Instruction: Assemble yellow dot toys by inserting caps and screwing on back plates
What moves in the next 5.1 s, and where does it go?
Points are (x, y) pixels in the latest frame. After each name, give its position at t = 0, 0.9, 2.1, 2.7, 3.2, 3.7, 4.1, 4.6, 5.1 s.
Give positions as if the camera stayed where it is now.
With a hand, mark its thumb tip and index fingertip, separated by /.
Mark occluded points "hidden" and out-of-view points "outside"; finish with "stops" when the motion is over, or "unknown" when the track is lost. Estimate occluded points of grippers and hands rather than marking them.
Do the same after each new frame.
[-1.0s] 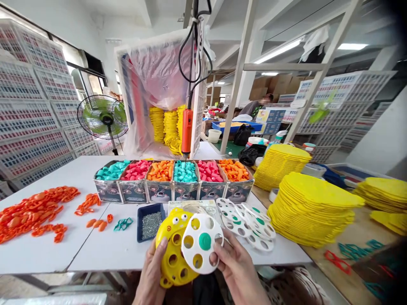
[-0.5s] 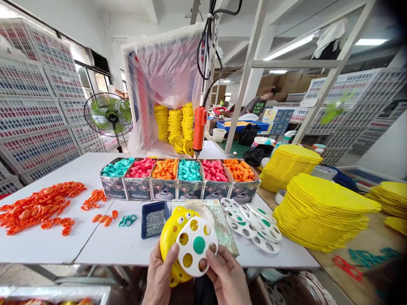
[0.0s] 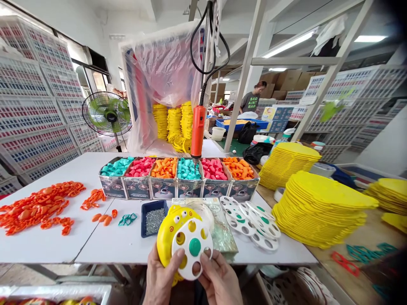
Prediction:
yellow chick-shaped toy body: (175, 240) (173, 241) (175, 243) (180, 248) (183, 245) stops
white perforated disc with green center: (194, 247) (192, 250) (179, 246) (180, 254) (174, 249) (173, 249) (173, 251) (176, 250) (177, 250)
left hand: (184, 247)/(176, 240) (180, 244)/(174, 240) (167, 237)/(165, 232) (169, 239)/(170, 234) (194, 266)/(165, 223) (190, 268)/(166, 226) (185, 266)/(166, 228) (188, 265)/(170, 225) (189, 267)/(173, 225)
right hand: (201, 253)/(205, 254) (198, 257)/(200, 258) (192, 263)/(206, 267) (205, 261)/(200, 252) (193, 262)/(196, 253) (187, 267)/(194, 256) (187, 267)/(196, 255) (196, 261)/(197, 259) (198, 264)/(199, 259)

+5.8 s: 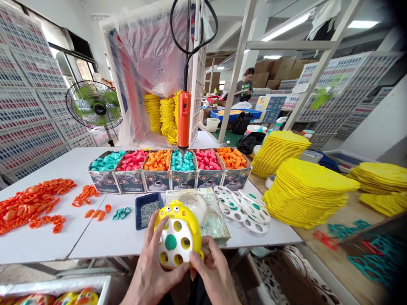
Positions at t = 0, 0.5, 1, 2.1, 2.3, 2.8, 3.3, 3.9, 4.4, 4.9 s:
yellow chick-shaped toy body: (178, 235) (179, 235) (174, 241) (174, 239) (174, 239) (173, 238) (174, 242) (176, 249) (175, 245) (176, 244)
white perforated disc with green center: (172, 242) (174, 243) (166, 252) (166, 250) (167, 250) (167, 250) (169, 253) (169, 261) (166, 255) (165, 252)
left hand: (182, 258)/(168, 218) (186, 257)/(166, 218) (167, 235)/(155, 216) (166, 238)/(153, 215) (169, 238)/(153, 214) (168, 233)/(155, 216) (171, 239)/(157, 218) (169, 240)/(159, 221) (177, 243)/(156, 215) (174, 249)/(155, 216)
right hand: (192, 251)/(193, 250) (193, 247)/(193, 239) (181, 270)/(185, 249) (181, 265)/(184, 245) (183, 263)/(185, 241) (186, 258)/(192, 239) (188, 246)/(179, 237) (186, 252)/(177, 235) (186, 261)/(173, 240) (182, 267)/(176, 241)

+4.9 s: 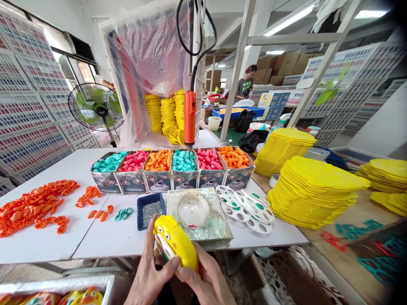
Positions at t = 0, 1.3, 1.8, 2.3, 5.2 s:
yellow chick-shaped toy body: (177, 245) (180, 250) (180, 252) (179, 251) (174, 263)
white perforated disc with green center: (166, 253) (168, 259) (171, 264) (171, 263) (169, 280)
left hand: (175, 251)/(156, 217) (180, 261)/(158, 222) (178, 255)/(158, 222) (184, 256)/(158, 219) (176, 254)/(161, 233)
right hand: (183, 269)/(176, 242) (187, 273)/(172, 241) (183, 259)/(176, 241) (192, 253)/(186, 238) (178, 269)/(178, 260)

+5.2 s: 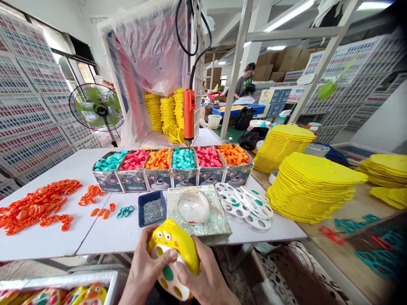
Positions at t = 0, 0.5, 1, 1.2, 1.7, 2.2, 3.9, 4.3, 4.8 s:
yellow chick-shaped toy body: (174, 257) (176, 256) (174, 263) (174, 264) (173, 259) (173, 249) (174, 251) (175, 248) (172, 253)
white perforated disc with green center: (169, 273) (175, 272) (175, 273) (175, 275) (173, 268) (167, 258) (165, 257) (167, 251) (167, 253)
left hand: (176, 248)/(161, 229) (169, 240)/(163, 235) (166, 243)/(165, 240) (166, 243)/(165, 243) (164, 236)/(162, 230) (178, 263)/(160, 221) unknown
right hand: (177, 262)/(178, 254) (188, 250)/(191, 236) (188, 256)/(183, 234) (192, 264)/(186, 235) (193, 260)/(184, 232) (181, 262)/(179, 238) (182, 269)/(173, 242) (185, 258)/(176, 237) (189, 246)/(179, 235)

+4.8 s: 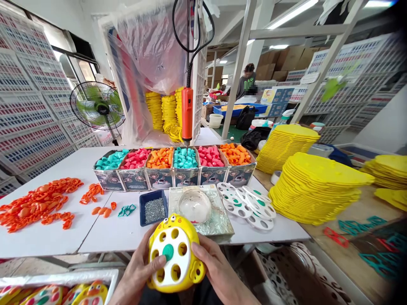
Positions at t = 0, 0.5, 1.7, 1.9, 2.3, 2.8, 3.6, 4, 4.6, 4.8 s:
yellow chick-shaped toy body: (174, 252) (173, 245) (175, 246) (174, 242) (175, 233) (170, 231) (168, 230) (169, 230) (164, 250) (169, 243)
white perforated disc with green center: (169, 252) (165, 250) (166, 250) (169, 244) (175, 236) (173, 235) (169, 231) (166, 235) (165, 263) (177, 253)
left hand: (164, 251)/(160, 224) (179, 273)/(161, 222) (177, 262)/(159, 221) (167, 251)/(156, 225) (168, 239)/(155, 222) (168, 237)/(157, 221) (162, 234)/(153, 218) (164, 239)/(152, 218) (164, 263)/(155, 255) (168, 253)/(160, 249)
right hand: (191, 245)/(181, 234) (179, 268)/(176, 237) (183, 258)/(176, 233) (188, 240)/(181, 223) (185, 214)/(183, 205) (167, 209)/(170, 198) (176, 202)/(175, 197) (184, 235)/(182, 213) (175, 258)/(163, 233) (186, 240)/(182, 220)

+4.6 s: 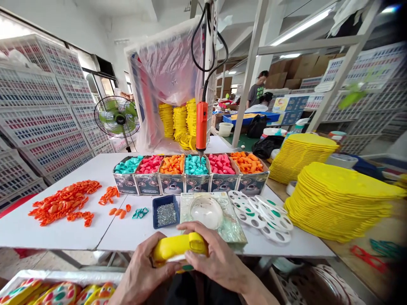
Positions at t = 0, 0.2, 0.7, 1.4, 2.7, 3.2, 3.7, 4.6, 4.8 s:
yellow chick-shaped toy body: (179, 248) (184, 243) (186, 256) (185, 259) (181, 258) (180, 258) (178, 267) (181, 271) (182, 274)
white perforated disc with green center: (180, 261) (191, 253) (191, 264) (191, 265) (189, 266) (188, 267) (185, 272) (187, 279) (186, 280)
left hand: (180, 261)/(170, 254) (183, 252)/(175, 249) (196, 264)/(192, 255) (194, 265)/(190, 260) (189, 264)/(183, 264) (188, 269)/(179, 272) unknown
right hand: (190, 256)/(178, 232) (200, 240)/(195, 222) (202, 255)/(193, 235) (196, 258)/(191, 237) (190, 254)/(185, 233) (193, 257)/(186, 239) (195, 268)/(186, 248) (191, 252)/(185, 243) (190, 256)/(184, 244)

